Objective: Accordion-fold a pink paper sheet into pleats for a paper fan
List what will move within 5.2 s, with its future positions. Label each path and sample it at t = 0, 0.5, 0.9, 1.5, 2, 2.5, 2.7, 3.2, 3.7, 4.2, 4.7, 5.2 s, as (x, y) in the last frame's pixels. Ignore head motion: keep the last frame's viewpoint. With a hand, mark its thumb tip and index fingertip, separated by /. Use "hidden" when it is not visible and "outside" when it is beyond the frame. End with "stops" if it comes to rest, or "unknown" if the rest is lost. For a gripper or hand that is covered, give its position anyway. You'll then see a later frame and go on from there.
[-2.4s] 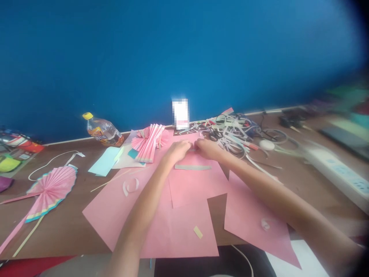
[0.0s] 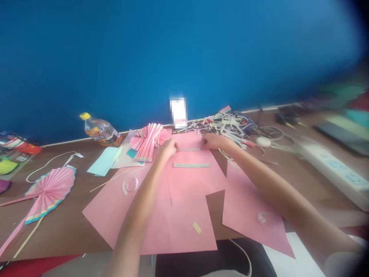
pink paper sheet with a blue-green border: (191, 153) (190, 153) (189, 155) (191, 139) (192, 145) stops
left hand: (179, 150)/(177, 148) (177, 151)/(174, 149) (176, 151)/(177, 148) (184, 133)/(187, 134) (186, 148)/(188, 148) (186, 152)/(189, 152) (186, 152)/(188, 152) (188, 154)/(188, 152) (189, 152)/(189, 150) (188, 153)/(189, 152) (190, 152)/(193, 151) unknown
right hand: (204, 149)/(205, 148) (207, 149)/(204, 148) (203, 152)/(203, 150) (202, 132)/(198, 134) (207, 148)/(201, 150) (203, 150)/(203, 153) (203, 149)/(202, 151) (203, 147)/(202, 149) (198, 150)/(199, 148) (198, 150)/(198, 149) stops

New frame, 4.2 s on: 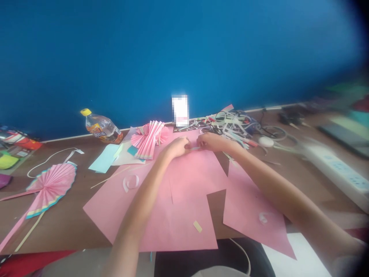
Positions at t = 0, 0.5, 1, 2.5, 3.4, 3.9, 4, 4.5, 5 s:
pink paper sheet with a blue-green border: (193, 142) (193, 142) (192, 141) (192, 143) (194, 149) stops
right hand: (200, 148)/(200, 148) (200, 148)/(198, 149) (199, 146)/(198, 149) (205, 148)/(203, 148) (200, 142)/(204, 147) (201, 144)/(198, 146) stops

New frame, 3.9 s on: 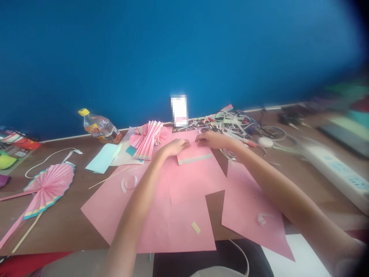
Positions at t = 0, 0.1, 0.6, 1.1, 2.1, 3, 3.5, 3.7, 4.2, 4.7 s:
left hand: (191, 145)/(186, 150) (190, 146)/(187, 150) (188, 144)/(190, 146) (191, 148)/(191, 147) (193, 148)/(192, 148) (182, 147)/(191, 146) (179, 148)/(188, 147) (179, 148)/(187, 147) (179, 148)/(182, 148) (187, 145)/(188, 147)
right hand: (200, 144)/(197, 146) (200, 144)/(199, 146) (202, 142)/(200, 145) (202, 144)/(198, 145) (199, 145)/(197, 147) (203, 144)/(200, 146) (209, 145)/(204, 145) (210, 145)/(205, 145) (206, 144)/(203, 146) (202, 148)/(201, 146)

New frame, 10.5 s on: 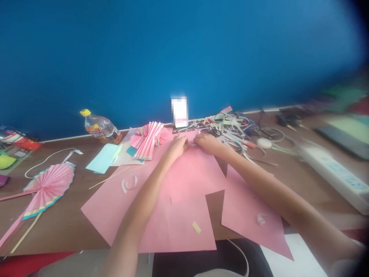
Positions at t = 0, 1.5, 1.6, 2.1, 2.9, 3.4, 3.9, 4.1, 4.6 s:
left hand: (190, 145)/(187, 145) (188, 146)/(187, 147) (187, 146)/(187, 146) (188, 146)/(186, 147) (188, 146)/(187, 146) (188, 146)/(186, 147) (187, 146)/(186, 147) (186, 147)/(187, 147) (182, 150)/(187, 149)
right hand: (200, 144)/(197, 145) (206, 141)/(204, 143) (209, 144)/(209, 145) (214, 146)/(211, 147) (210, 146)/(209, 144) (211, 137)/(210, 142) (202, 140)/(197, 140) (201, 142)/(197, 143) (202, 144)/(199, 147)

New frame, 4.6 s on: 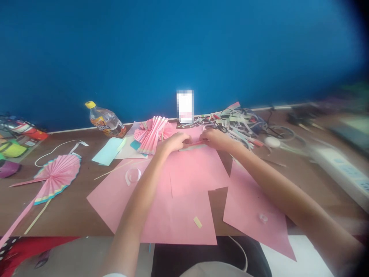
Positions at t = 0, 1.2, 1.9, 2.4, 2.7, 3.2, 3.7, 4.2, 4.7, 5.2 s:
left hand: (186, 146)/(191, 144) (191, 145)/(192, 145) (183, 146)/(179, 143) (179, 146)/(176, 143) (182, 145)/(190, 143) (187, 140)/(186, 142) (190, 139)/(193, 139) (192, 138)/(193, 139) (191, 140)/(194, 138) (190, 138)/(194, 136)
right hand: (206, 140)/(203, 144) (202, 142)/(195, 145) (199, 142)/(199, 141) (206, 143)/(204, 141) (206, 144)/(205, 142) (205, 139)/(202, 137) stops

